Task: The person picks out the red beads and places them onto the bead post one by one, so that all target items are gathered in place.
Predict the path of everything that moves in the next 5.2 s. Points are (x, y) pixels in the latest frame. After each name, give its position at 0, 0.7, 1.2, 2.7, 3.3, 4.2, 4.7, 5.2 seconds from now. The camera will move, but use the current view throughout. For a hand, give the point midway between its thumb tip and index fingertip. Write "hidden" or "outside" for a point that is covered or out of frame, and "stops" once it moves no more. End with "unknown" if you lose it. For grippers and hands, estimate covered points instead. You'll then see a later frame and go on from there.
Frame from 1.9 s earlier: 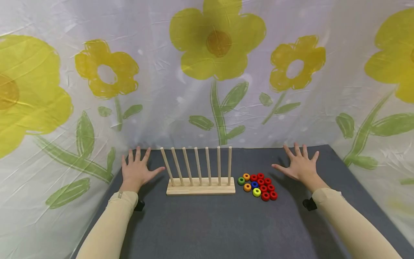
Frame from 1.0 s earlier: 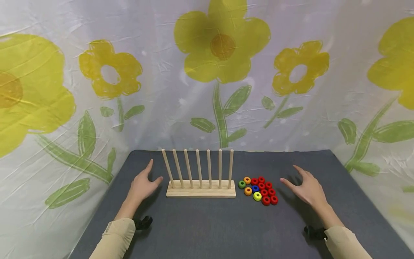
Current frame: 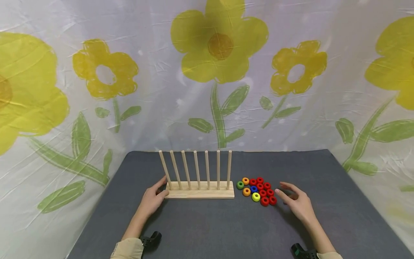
red bead: (273, 201) (273, 201) (273, 200) (273, 193) (270, 186) (260, 180) (254, 175) (249, 172)
left hand: (163, 181) (170, 188) stops
right hand: (272, 185) (267, 197) (266, 199) (266, 191) (263, 185) (253, 180) (247, 175) (242, 172)

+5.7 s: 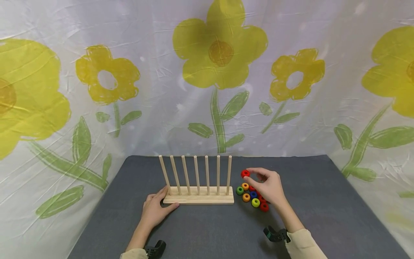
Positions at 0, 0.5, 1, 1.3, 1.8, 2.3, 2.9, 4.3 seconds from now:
red bead: (246, 173) (243, 169) (242, 165) (241, 164) (239, 160) (238, 155) (236, 151) (230, 157)
right hand: (239, 174) (237, 169) (236, 166) (235, 164) (233, 160) (232, 156) (230, 151) (224, 158)

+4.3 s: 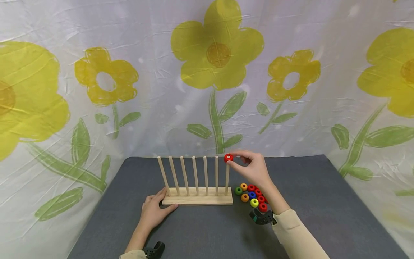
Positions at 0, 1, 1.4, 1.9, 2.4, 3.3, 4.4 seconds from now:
red bead: (228, 158) (226, 198) stops
right hand: (223, 158) (221, 153) (222, 156) (228, 167) (235, 174) (254, 187) (263, 202)

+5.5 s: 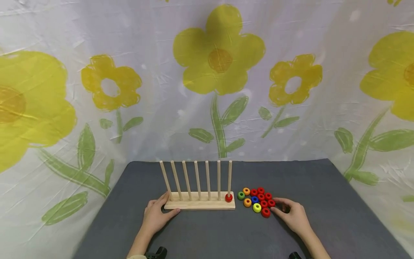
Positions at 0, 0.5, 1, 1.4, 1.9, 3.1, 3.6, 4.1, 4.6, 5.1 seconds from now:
red bead: (272, 203) (272, 202) (272, 203) (272, 202) (273, 197) (249, 191) (243, 187) (240, 183) (239, 177) (240, 171)
right hand: (265, 202) (265, 202) (265, 202) (265, 201) (265, 197) (243, 190) (237, 186) (235, 182) (234, 176) (233, 171)

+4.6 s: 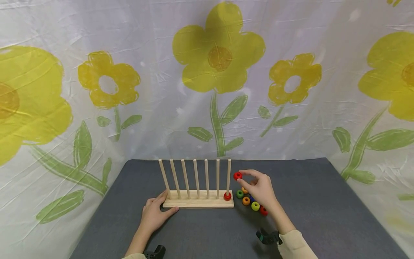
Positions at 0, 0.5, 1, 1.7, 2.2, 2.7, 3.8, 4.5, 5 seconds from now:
red bead: (238, 176) (239, 170) (237, 162) (233, 157) (230, 157) (230, 160) (229, 163) (228, 193) (228, 193)
right hand: (232, 175) (232, 170) (231, 162) (227, 158) (224, 157) (224, 160) (223, 163) (225, 164) (234, 168)

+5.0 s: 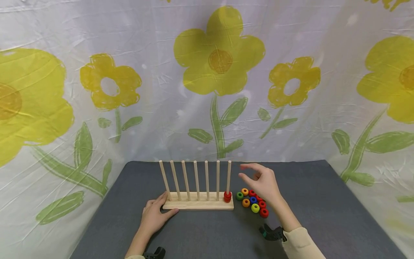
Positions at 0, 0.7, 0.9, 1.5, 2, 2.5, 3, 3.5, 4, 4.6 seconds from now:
right hand: (234, 170) (249, 179) (252, 182) (257, 190) (264, 195) (264, 193) (261, 192) stops

